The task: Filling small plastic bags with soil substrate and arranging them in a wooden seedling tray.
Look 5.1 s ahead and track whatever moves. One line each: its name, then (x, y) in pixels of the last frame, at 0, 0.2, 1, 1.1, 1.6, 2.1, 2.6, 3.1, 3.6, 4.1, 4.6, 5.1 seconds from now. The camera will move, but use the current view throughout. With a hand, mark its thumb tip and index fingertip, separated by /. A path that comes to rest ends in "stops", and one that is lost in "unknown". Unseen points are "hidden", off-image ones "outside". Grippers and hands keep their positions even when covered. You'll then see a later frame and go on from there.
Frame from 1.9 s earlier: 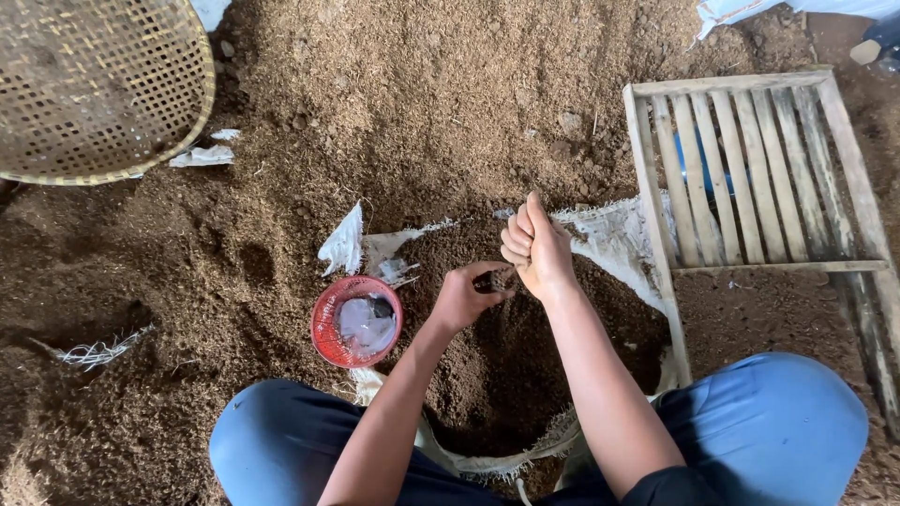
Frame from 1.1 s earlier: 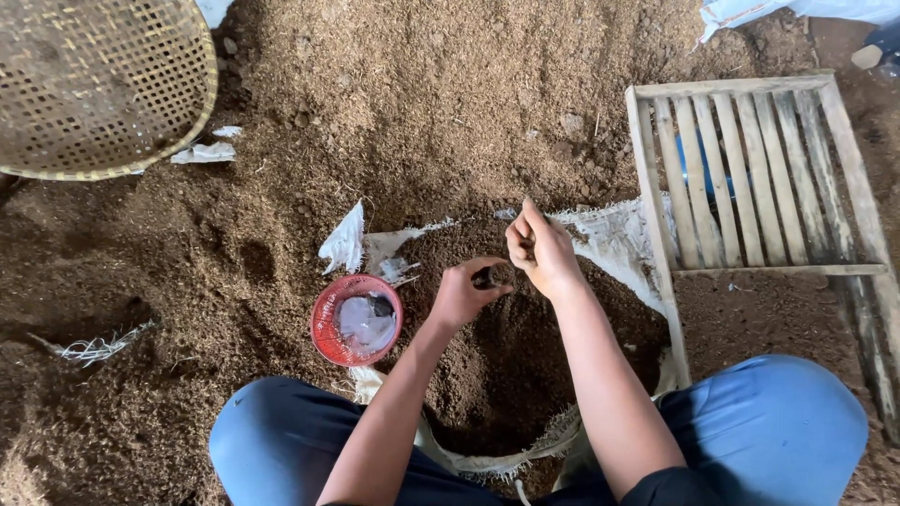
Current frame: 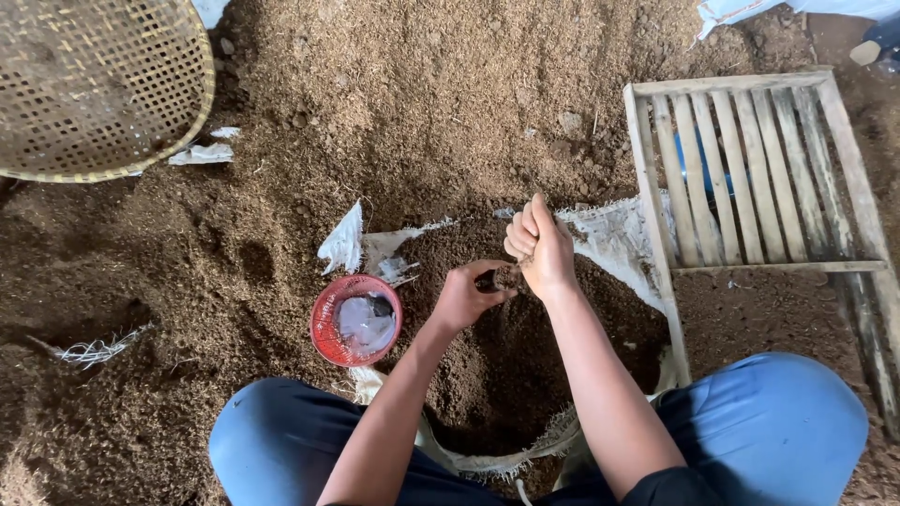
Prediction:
small clear plastic seedling bag: (498, 281) (497, 281) (490, 271) (484, 268) (489, 264) (492, 261) (492, 259) (492, 259) (490, 264) (491, 259) (488, 260) (485, 256)
left hand: (513, 294)/(506, 267) (512, 294)/(505, 265) (505, 280)/(494, 251) (498, 278)/(490, 250) (500, 275)/(492, 249) (496, 275)/(492, 247) (497, 274)/(494, 247) (497, 276)/(492, 247) (499, 275)/(490, 246) (498, 272)/(490, 245) (499, 271)/(488, 246) (493, 266)/(483, 242)
right hand: (540, 194)/(539, 235) (535, 196)/(533, 235) (493, 218)/(497, 210) (480, 269)/(498, 220) (483, 269)/(493, 234) (479, 268)/(492, 242) (474, 266)/(488, 243) (477, 264)/(488, 244) (479, 254)/(488, 245) (480, 267)/(488, 246) (482, 260)/(488, 246) (477, 258)/(484, 235)

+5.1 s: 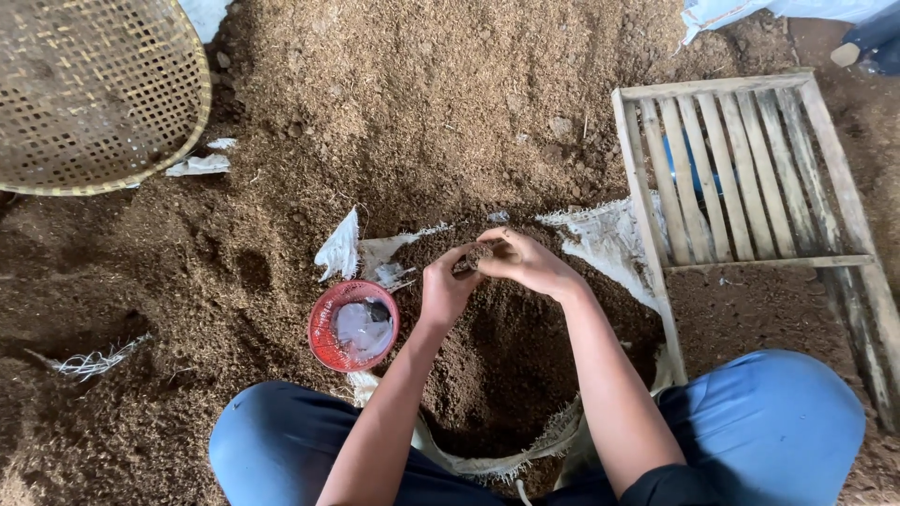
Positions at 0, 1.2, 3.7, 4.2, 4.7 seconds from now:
small clear plastic seedling bag: (477, 257) (570, 173) (894, 446) (895, 455) (886, 456)
left hand: (485, 267)/(475, 244) (475, 292)/(468, 260) unknown
right hand: (469, 259)/(475, 237) (543, 192)/(560, 159) (899, 434)/(891, 462) outside/(878, 450) (892, 448)/(872, 460)

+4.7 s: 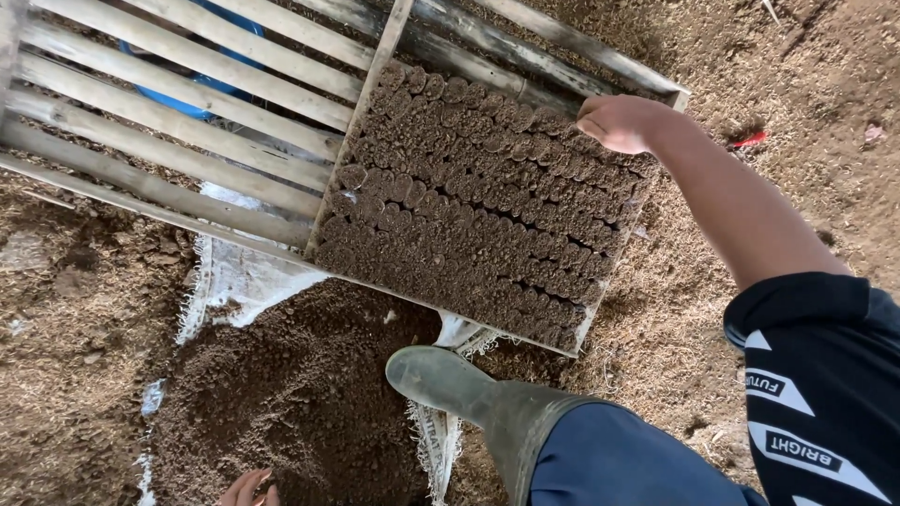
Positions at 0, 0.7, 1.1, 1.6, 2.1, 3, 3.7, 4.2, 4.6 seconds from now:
left hand: (274, 489)/(267, 478) (276, 500)/(268, 488) outside outside outside outside outside outside outside
right hand: (583, 125)/(586, 143) (576, 118)/(591, 143) (582, 82)/(574, 96) (330, 131)/(219, 80) outside outside outside outside outside

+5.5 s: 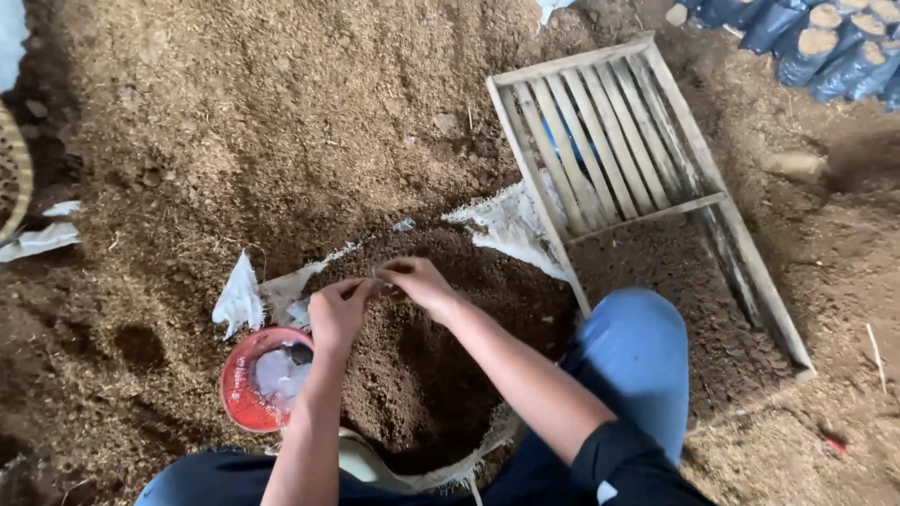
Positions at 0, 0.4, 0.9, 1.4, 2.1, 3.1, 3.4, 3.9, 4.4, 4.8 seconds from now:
small clear plastic seedling bag: (381, 275) (380, 272) (376, 273) (375, 271) (375, 277) (373, 282) (375, 279) (369, 266) stops

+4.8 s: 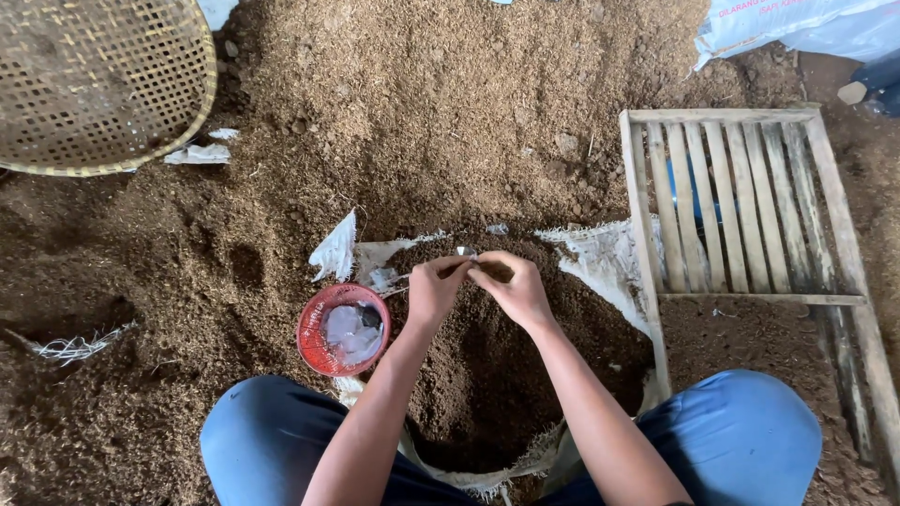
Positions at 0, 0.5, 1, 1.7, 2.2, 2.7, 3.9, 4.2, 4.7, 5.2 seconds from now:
small clear plastic seedling bag: (467, 256) (475, 263) (473, 257) (472, 267) (472, 265) (461, 271) (465, 290) (479, 293) (478, 287) hidden
left hand: (468, 266)/(470, 262) (463, 264)/(465, 259) (471, 273)/(471, 266) (462, 269)/(462, 272) (465, 272)/(469, 268) (463, 268)/(463, 267) (464, 296)/(463, 298) (472, 312)/(470, 305) (470, 313)/(469, 303) (455, 299)/(462, 296)
right hand: (468, 273)/(475, 264) (484, 269)/(486, 264) (481, 269)/(481, 267) (481, 271)/(483, 272) (476, 264)/(482, 267) (460, 280)/(465, 276) (505, 232)/(506, 261) (511, 222)/(503, 261) (497, 230)/(502, 264) (446, 333)/(458, 305)

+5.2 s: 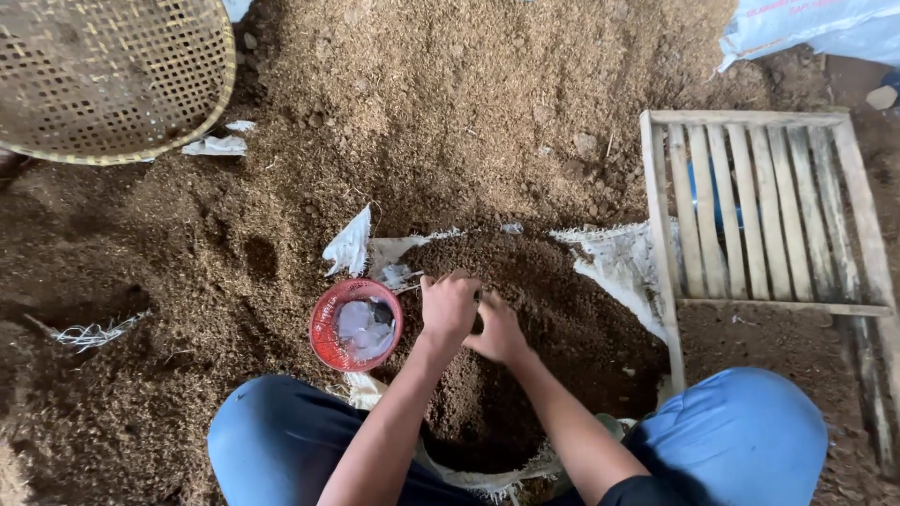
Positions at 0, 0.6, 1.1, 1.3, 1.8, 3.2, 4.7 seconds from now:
right hand: (456, 333)/(468, 305) (486, 334)/(481, 300) (496, 279)/(490, 285) (513, 239)/(499, 250) (522, 222)/(509, 247) (489, 296)/(501, 282) (480, 284)/(483, 268)

